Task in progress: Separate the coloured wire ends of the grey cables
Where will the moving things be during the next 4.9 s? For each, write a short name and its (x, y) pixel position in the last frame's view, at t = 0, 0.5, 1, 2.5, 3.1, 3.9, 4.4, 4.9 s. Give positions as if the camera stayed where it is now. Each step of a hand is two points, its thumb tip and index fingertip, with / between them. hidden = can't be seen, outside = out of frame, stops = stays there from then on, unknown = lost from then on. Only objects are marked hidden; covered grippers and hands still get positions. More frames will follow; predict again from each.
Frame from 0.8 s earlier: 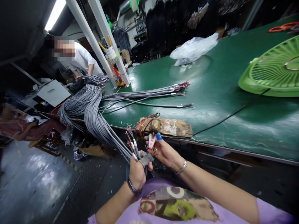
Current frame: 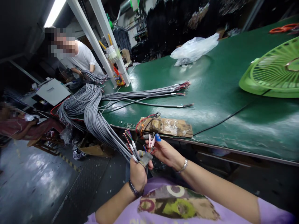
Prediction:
bunch of grey cables with coloured wire ends: (134, 154) (133, 156) (141, 160) (134, 157) (134, 152) (133, 155) stops
left hand: (149, 153)/(150, 162) (148, 157)/(149, 166) (155, 163)/(155, 172) (146, 157)/(150, 165) (150, 152)/(150, 158) (148, 154)/(148, 161) (149, 150)/(149, 157) (149, 153)/(149, 160)
right hand: (155, 135)/(148, 139) (158, 139)/(150, 145) (151, 159)/(152, 162) (149, 155)/(153, 159) (154, 137)/(152, 145) (157, 134)/(149, 141) stops

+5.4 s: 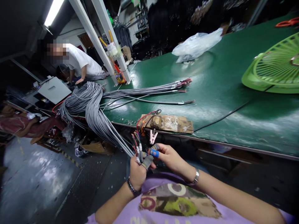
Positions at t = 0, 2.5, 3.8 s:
left hand: (151, 155)/(153, 164) (150, 149)/(150, 155) (149, 147)/(150, 153)
right hand: (150, 151)/(152, 155) (158, 133)/(151, 140) (154, 134)/(154, 141)

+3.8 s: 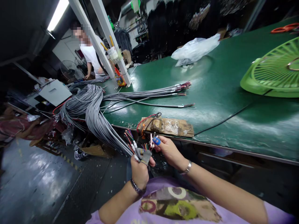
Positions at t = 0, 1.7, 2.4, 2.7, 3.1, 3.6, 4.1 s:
left hand: (149, 150)/(150, 157) (148, 155)/(150, 164) (151, 152)/(154, 160) (150, 152)/(152, 162) (148, 151)/(146, 155) (149, 151)/(146, 152) (148, 154)/(148, 156)
right hand: (154, 137)/(154, 144) (153, 154)/(156, 160) (155, 132)/(150, 137) (158, 132)/(150, 139) (155, 135)/(153, 141) (156, 133)/(151, 138) (161, 136)/(156, 143)

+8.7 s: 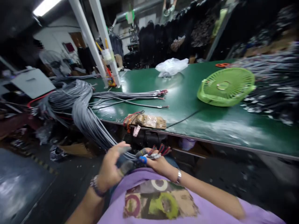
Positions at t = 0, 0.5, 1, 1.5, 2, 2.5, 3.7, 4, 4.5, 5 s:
bunch of grey cables with coloured wire ends: (135, 158) (140, 161) (133, 154) (106, 148) (89, 159) (125, 148) (132, 152) (128, 149) (126, 147) (125, 147)
right hand: (140, 159)/(138, 158) (141, 162)/(143, 163) (137, 155)/(138, 154) (141, 153)/(136, 152) (152, 147)/(147, 145) (136, 154)/(139, 159) (135, 147)/(137, 150) (137, 145)/(139, 149) (137, 146)/(139, 150) (138, 143)/(137, 148)

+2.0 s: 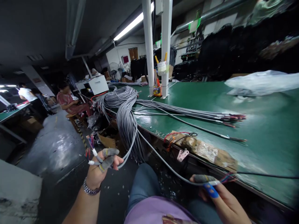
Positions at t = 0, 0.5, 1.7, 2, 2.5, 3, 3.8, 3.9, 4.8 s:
bunch of grey cables with coloured wire ends: (125, 159) (162, 167) (169, 175) (166, 170) (163, 166) (162, 166) (165, 170) stops
left hand: (114, 159)/(119, 154) (177, 166)/(181, 166) (180, 182)/(177, 190) (178, 175)/(177, 185) (172, 171)/(173, 177) (172, 171)/(172, 178) (176, 175)/(173, 185) (175, 174)/(172, 184) (174, 174)/(173, 181)
right hand: (203, 186)/(193, 179) (177, 182)/(176, 189) (177, 173)/(177, 177) (181, 173)/(180, 178) (180, 173)/(180, 178) (182, 170)/(178, 175) (175, 170)/(176, 176) (176, 170)/(175, 176) (179, 166)/(180, 173)

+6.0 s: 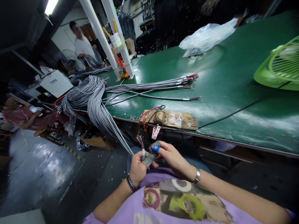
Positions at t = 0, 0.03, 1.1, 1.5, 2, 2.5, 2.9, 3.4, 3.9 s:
bunch of grey cables with coloured wire ends: (143, 154) (142, 154) (138, 151) (139, 147) (142, 141) (143, 143) (142, 145) (143, 143) (141, 145)
left hand: (153, 154)/(154, 159) (152, 154)/(153, 158) (148, 150)/(148, 154) (151, 148)/(149, 154) (152, 145)/(151, 148) (154, 147)/(152, 152) (154, 146)/(152, 151) stops
right hand: (152, 146)/(154, 151) (153, 144)/(154, 151) (155, 150)/(157, 152) (164, 133)/(160, 141) (158, 127)/(153, 132) (161, 126)/(155, 134) (159, 128)/(154, 133) (161, 125)/(154, 132) (160, 128)/(157, 134)

